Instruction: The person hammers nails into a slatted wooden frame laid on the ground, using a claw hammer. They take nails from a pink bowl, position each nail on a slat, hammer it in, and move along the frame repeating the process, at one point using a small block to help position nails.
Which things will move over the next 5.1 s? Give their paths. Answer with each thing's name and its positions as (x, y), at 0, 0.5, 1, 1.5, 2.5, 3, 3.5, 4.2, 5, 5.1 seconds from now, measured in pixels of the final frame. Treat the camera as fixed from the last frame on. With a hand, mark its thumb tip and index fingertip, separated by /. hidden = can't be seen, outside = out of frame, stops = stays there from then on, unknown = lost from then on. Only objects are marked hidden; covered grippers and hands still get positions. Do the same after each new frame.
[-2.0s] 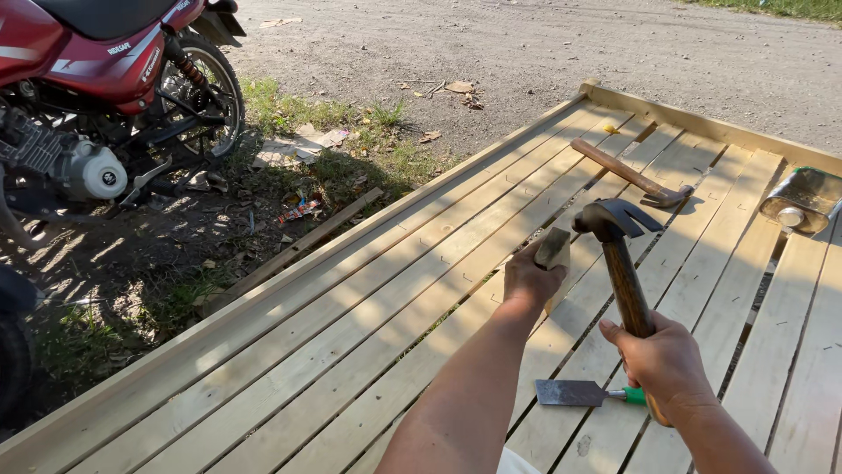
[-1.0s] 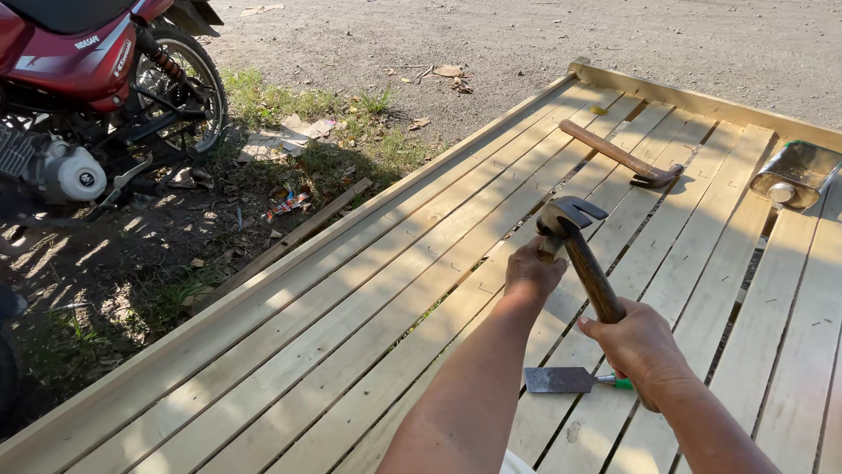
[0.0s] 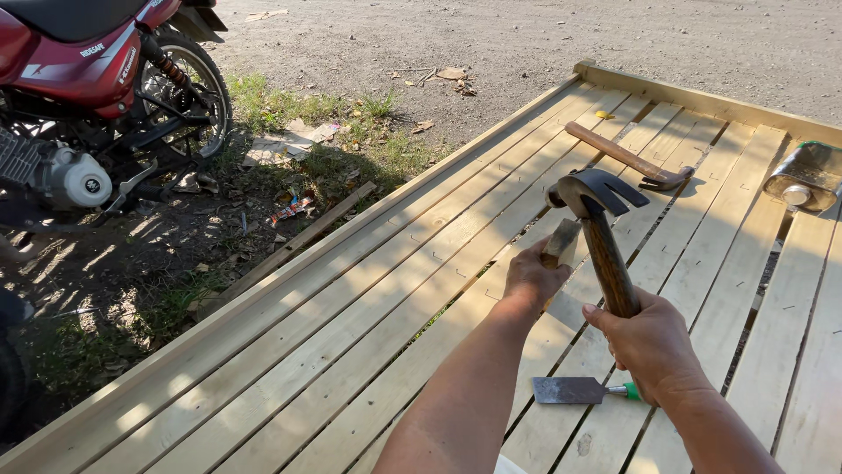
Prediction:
dark-handled claw hammer: (609, 259) (604, 269) (604, 289) (633, 279) (628, 281) (607, 289) (574, 292) (540, 360) (554, 333) (548, 374)
wooden wedge block: (558, 250) (560, 254) (566, 266) (579, 253) (571, 254) (554, 285) stops
left hand: (575, 264)/(563, 232) (578, 279)/(567, 246) (564, 289)/(568, 262) (581, 280)/(571, 274) (578, 278)/(564, 271) (505, 319)/(500, 316) (479, 349)/(483, 347) (480, 356)/(482, 350) (475, 364)/(480, 363) (476, 365)/(480, 364)
right hand: (587, 309)/(602, 323) (588, 315)/(606, 332) (581, 330)/(607, 349) (607, 326)/(627, 341) (607, 326)/(630, 341) (585, 329)/(599, 346) (547, 336)/(559, 349) (530, 389)/(544, 400) (538, 373)/(551, 378) (540, 405)/(550, 407)

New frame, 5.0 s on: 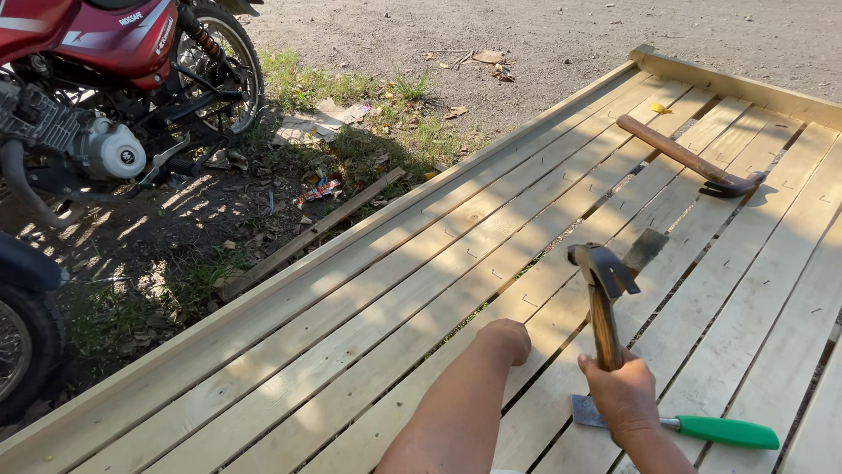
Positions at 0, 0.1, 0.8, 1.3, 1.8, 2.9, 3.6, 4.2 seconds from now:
dark-handled claw hammer: (604, 323) (592, 368) (599, 381) (613, 399) (651, 343) (654, 281) (648, 270) (642, 269)
wooden wedge block: (637, 261) (637, 261) (642, 282) (621, 237) (590, 246) (593, 241) (585, 238) (578, 249)
left hand: (508, 351)/(513, 350) (509, 352)/(513, 351) (656, 308)/(627, 241) (636, 244)/(617, 216) (599, 253)/(586, 227) (608, 247)/(595, 226) (594, 252)/(584, 231) (579, 273)/(572, 257)
right hand: (582, 366)/(597, 374) (580, 402)/(592, 405) (593, 419)/(603, 424) (604, 447)/(620, 451) (626, 380)/(641, 395) (625, 328)/(651, 347) (622, 316)/(651, 337) (619, 317)/(643, 332)

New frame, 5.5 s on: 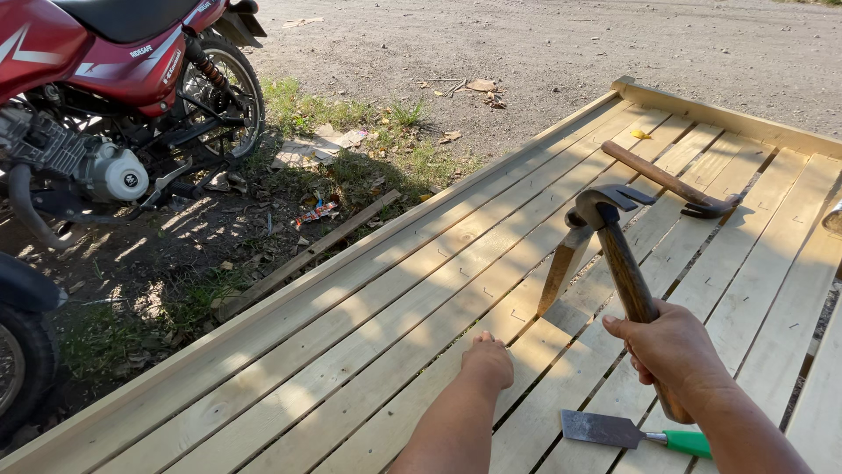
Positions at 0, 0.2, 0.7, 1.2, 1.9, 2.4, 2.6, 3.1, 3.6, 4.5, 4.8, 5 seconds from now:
dark-handled claw hammer: (626, 273) (639, 253) (589, 306) (561, 287) (516, 343) (515, 340) (528, 293) (519, 297) (519, 356) (523, 381) (516, 363) (516, 363)
wooden wedge block: (562, 269) (562, 269) (562, 269) (562, 269) (562, 269) (562, 269) (562, 269) (562, 269) (562, 269) (564, 216) (470, 223) (461, 233)
left hand: (503, 371)/(497, 343) (498, 367)/(494, 340) (489, 367)/(491, 338) (476, 362)/(481, 354) (478, 352)/(485, 354) (467, 355)/(471, 357) (459, 358)/(465, 362) (454, 368)/(462, 370) (437, 343)/(440, 340) (572, 231)/(559, 211) (491, 227)/(477, 206) (475, 235)/(462, 213)
right hand: (605, 315)/(630, 335) (603, 305)/(624, 324) (569, 347)/(591, 366) (534, 325)/(547, 342) (505, 372)/(519, 378) (505, 371)/(521, 380) (508, 331)/(522, 343) (505, 337)/(521, 348) (507, 391)/(517, 395) (506, 399)/(518, 400) (503, 403)/(518, 407) (502, 404)/(515, 406)

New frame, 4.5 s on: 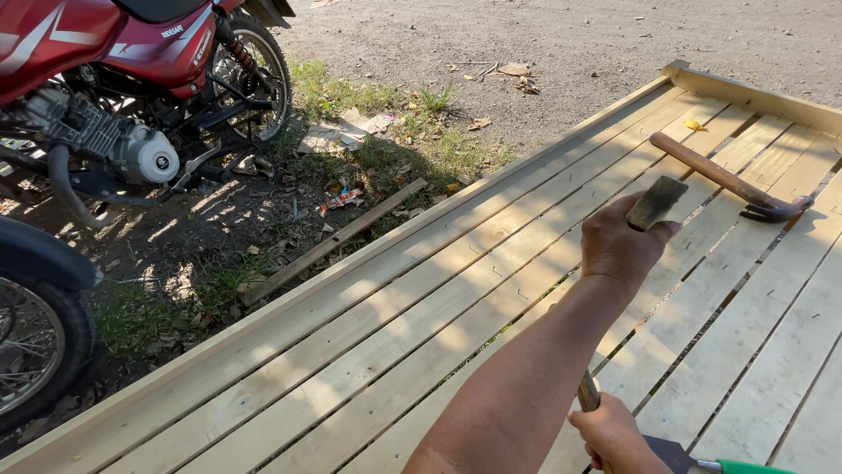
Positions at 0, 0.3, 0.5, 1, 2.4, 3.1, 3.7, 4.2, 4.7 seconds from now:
dark-handled claw hammer: (588, 391) (580, 371) (580, 371) (582, 336) (571, 245) (583, 307) (558, 305) (554, 218) (555, 285)
wooden wedge block: (651, 211) (536, 215) (523, 226) (524, 223) (521, 219) (531, 215) (522, 195) (521, 202) (512, 202)
left hand: (669, 228)/(650, 204) (566, 220)/(549, 196) (546, 229)/(530, 203) (541, 230)/(528, 209) (539, 227)/(527, 206) (543, 219)/(532, 219) (529, 174)/(518, 175) (510, 213)/(513, 179) (470, 309)/(472, 278)
right hand: (568, 410)/(581, 412) (565, 415)/(582, 419) (563, 415)/(578, 418) (563, 370)/(579, 384) (554, 285)/(570, 296) (562, 342)/(574, 354) (541, 338)/(554, 345) (537, 258)/(553, 262) (536, 320)/(549, 331)

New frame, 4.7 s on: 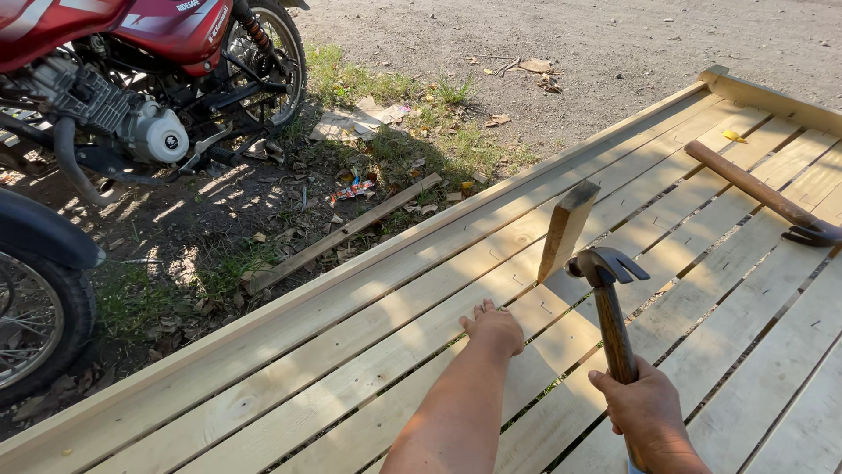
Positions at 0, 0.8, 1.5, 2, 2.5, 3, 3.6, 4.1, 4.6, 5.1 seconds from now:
dark-handled claw hammer: (614, 330) (603, 310) (571, 333) (574, 343) (693, 328) (768, 60) outside outside outside outside
left hand: (503, 343)/(504, 305) (502, 340)/(498, 306) (504, 338)/(500, 304) (506, 339)/(497, 302) (634, 337)/(627, 331) (647, 142)/(635, 151) outside outside outside outside
right hand: (590, 371)/(605, 384) (570, 347)/(583, 361) (560, 373)/(571, 371) (561, 379)/(576, 383) (673, 379)/(692, 390) (743, 97)/(776, 129) outside outside outside outside

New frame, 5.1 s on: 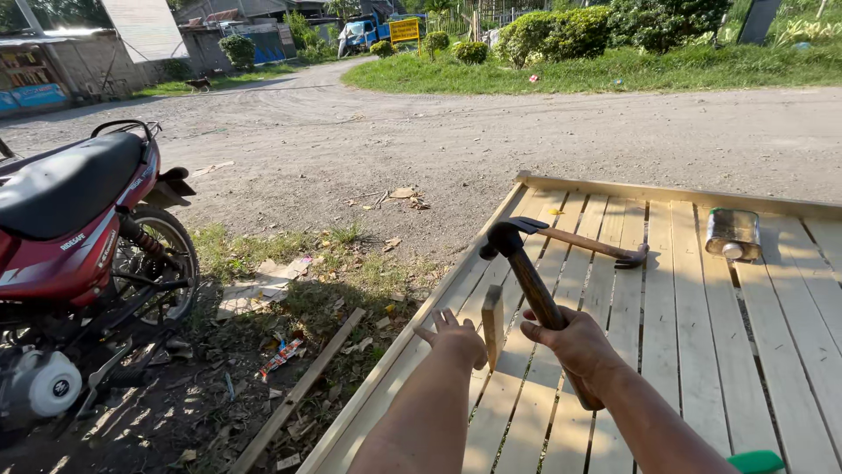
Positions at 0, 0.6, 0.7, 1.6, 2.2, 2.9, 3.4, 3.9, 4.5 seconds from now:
dark-handled claw hammer: (538, 298) (504, 292) (489, 298) (482, 383) (509, 401) (512, 402) (513, 403) (512, 406) (516, 414)
left hand: (474, 368)/(467, 322) (490, 369)/(460, 305) (479, 368)/(450, 305) (468, 413)/(436, 361) (480, 440)/(450, 393) (479, 438)/(451, 397) (476, 437)/(443, 398) (458, 429)/(420, 399) (530, 341)/(503, 314)
right hand: (522, 327)/(526, 319) (494, 329)/(495, 322) (480, 335)/(483, 332) (478, 412)/(484, 402) (502, 425)/(522, 435) (508, 431)/(526, 411) (513, 435)/(531, 417) (516, 445)/(534, 446) (515, 438)/(531, 436)

